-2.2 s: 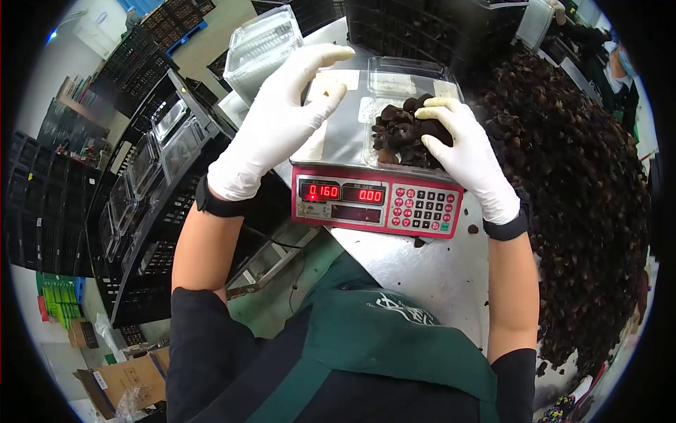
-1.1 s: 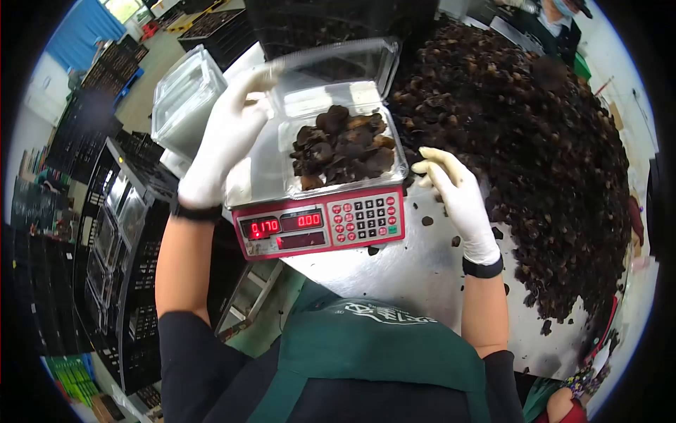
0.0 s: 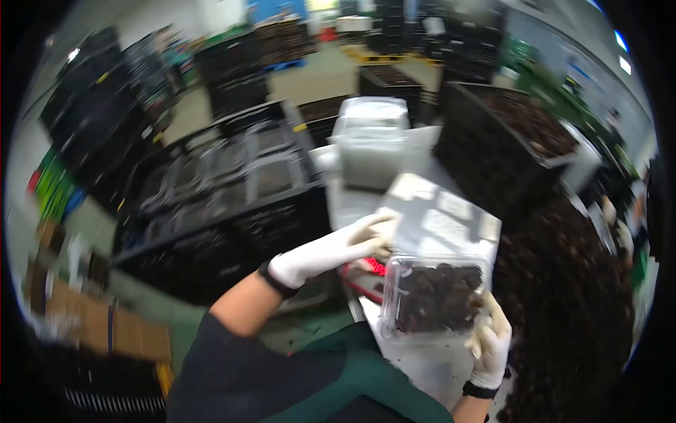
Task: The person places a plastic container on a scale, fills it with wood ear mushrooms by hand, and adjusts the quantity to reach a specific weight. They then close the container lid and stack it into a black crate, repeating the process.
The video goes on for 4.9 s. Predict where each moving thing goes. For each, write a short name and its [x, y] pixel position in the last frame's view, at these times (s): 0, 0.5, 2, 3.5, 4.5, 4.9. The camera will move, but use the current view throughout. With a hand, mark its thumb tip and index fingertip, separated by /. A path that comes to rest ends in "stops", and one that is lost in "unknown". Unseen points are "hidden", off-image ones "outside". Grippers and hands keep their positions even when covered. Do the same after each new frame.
clear plastic clamshell container: [433, 296] [205, 174] hidden hidden hidden hidden
clear plastic clamshell container: hidden hidden [376, 114] [479, 242] [471, 236] [472, 236]
handful of wood ear mushrooms: hidden hidden hidden hidden [518, 336] [499, 240]
left hand: [386, 257]/[397, 221] [180, 175]/[185, 158] [365, 136]/[362, 132] [401, 302]/[427, 300] [440, 260]/[448, 248] [442, 260]/[454, 252]
right hand: [478, 323]/[481, 291] [471, 308]/[470, 287] [449, 381]/[450, 375] [553, 356]/[584, 341] [539, 316]/[529, 309] [504, 228]/[497, 220]

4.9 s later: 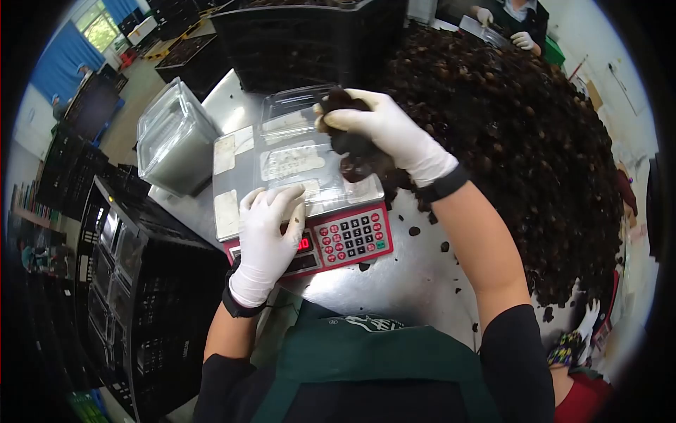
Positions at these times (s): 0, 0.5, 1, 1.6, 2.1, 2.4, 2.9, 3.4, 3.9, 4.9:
handful of wood ear mushrooms: [349, 132] [312, 169] stops
left hand: [297, 208]/[301, 191] [276, 197]/[280, 187] [301, 157]/[296, 151] [298, 202]/[295, 192] [287, 179]/[297, 160] [280, 179]/[281, 164] [343, 244]/[358, 224] [378, 306]/[396, 292] [383, 293]/[401, 289] [379, 294]/[397, 288]
right hand: [333, 122]/[321, 116] [341, 119]/[310, 104] [346, 142]/[325, 120] [351, 210]/[339, 182] [400, 260]/[392, 256] [422, 260]/[415, 265] [415, 275]/[401, 274] [487, 355]/[486, 349] [466, 259]/[469, 249] [443, 229]/[452, 198]

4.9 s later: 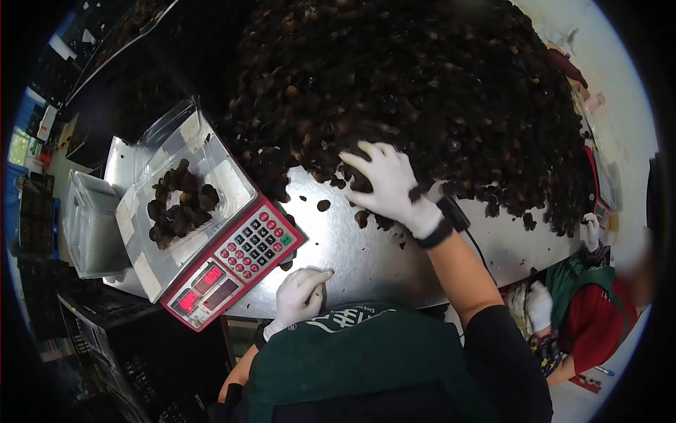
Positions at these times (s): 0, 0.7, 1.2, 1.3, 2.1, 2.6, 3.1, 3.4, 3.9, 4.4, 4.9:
wood ear mushroom piece: hidden hidden hidden hidden [405, 122] [511, 297] hidden hidden hidden hidden hidden
left hand: [317, 286]/[329, 274] [314, 283]/[326, 272] [314, 284]/[327, 273] [315, 284]/[326, 273] [313, 284]/[326, 273] [310, 281]/[317, 260] [344, 272]/[349, 256] [348, 266]/[352, 249] [353, 258]/[356, 243] [342, 268]/[347, 253] [322, 279]/[329, 257]
right hand: [352, 191]/[347, 153] [333, 187]/[321, 161] [413, 212]/[414, 181] [421, 206]/[426, 178] [415, 128]/[405, 121] [520, 290]/[514, 287] [520, 255]/[526, 254] [520, 255]/[526, 255] [518, 254]/[523, 254] [530, 217]/[536, 209] [491, 206]/[510, 182]

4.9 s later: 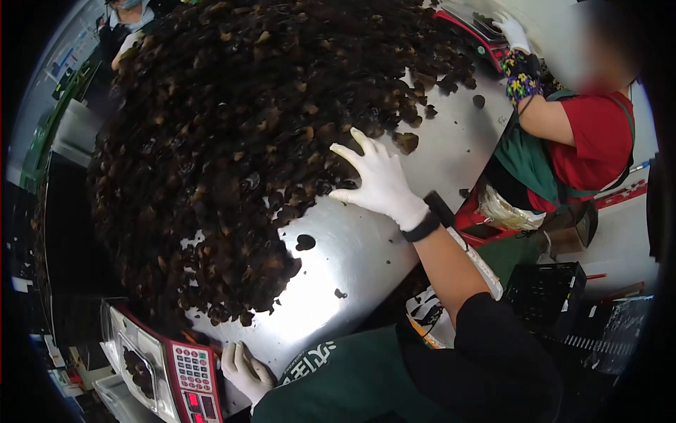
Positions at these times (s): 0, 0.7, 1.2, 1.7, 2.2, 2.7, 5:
handful of wood ear mushrooms: hidden [304, 200] [325, 184] [232, 289] [218, 332] [190, 349] hidden
left hand: [249, 363]/[237, 347] [180, 420]/[162, 410] [151, 397]/[135, 388] [220, 322]/[205, 320] [222, 346]/[201, 342] [196, 362]/[179, 361] [159, 406]/[133, 401]
right hand: [337, 192]/[338, 149] [292, 171]/[279, 171] [330, 143]/[311, 146] [224, 269]/[207, 270] [216, 323]/[207, 316] [179, 334]/[179, 334] [212, 201]/[210, 212]

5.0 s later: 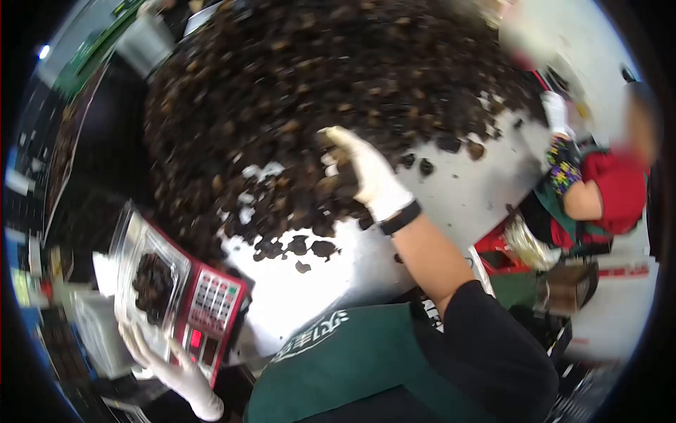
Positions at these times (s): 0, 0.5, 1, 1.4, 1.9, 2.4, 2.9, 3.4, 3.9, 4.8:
clear plastic clamshell container: [150, 275] [150, 275] [150, 275] [150, 275] [150, 275] [156, 266] [142, 268] [142, 270] [128, 285] [142, 293]
handful of wood ear mushrooms: [338, 169] [269, 187] [125, 259] hidden hidden hidden hidden hidden hidden hidden
small bunch of wood ear mushrooms: hidden hidden hidden hidden hidden hidden [125, 276] [110, 284] [96, 229] hidden
left hand: [161, 338]/[130, 325] [192, 383]/[181, 368] outside [185, 405]/[177, 393] [101, 313]/[103, 310] [117, 270]/[116, 275] [106, 279]/[88, 264] [107, 280]/[92, 269] [102, 301]/[93, 282] [154, 341]/[130, 316]
right hand: [331, 130]/[320, 140] [247, 154]/[241, 164] [107, 261]/[104, 250] [88, 266]/[91, 269] [202, 184]/[198, 196] [238, 218]/[234, 221] [128, 274]/[121, 271] [114, 283]/[114, 277] [106, 237]/[107, 238] [167, 256]/[165, 233]

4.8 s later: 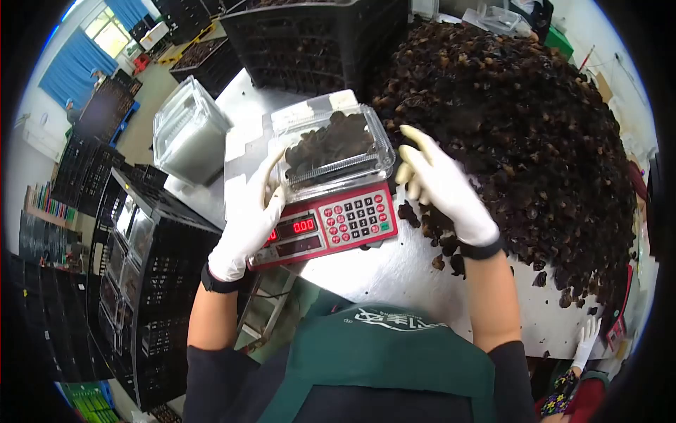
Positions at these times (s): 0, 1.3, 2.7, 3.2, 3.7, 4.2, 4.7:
clear plastic clamshell container: [334, 151] [319, 163] hidden hidden hidden hidden hidden
left hand: [277, 192]/[281, 151] [266, 104]/[258, 78] [114, 225]/[104, 208] [182, 145]/[184, 143] [170, 141]/[171, 135] [172, 131]/[162, 130] [174, 128]/[164, 134]
right hand: [409, 159]/[405, 140] [412, 214]/[397, 207] [458, 271]/[450, 265] [436, 298]/[435, 285] [440, 299]/[439, 287] [440, 295]/[438, 285] [443, 293]/[440, 285]

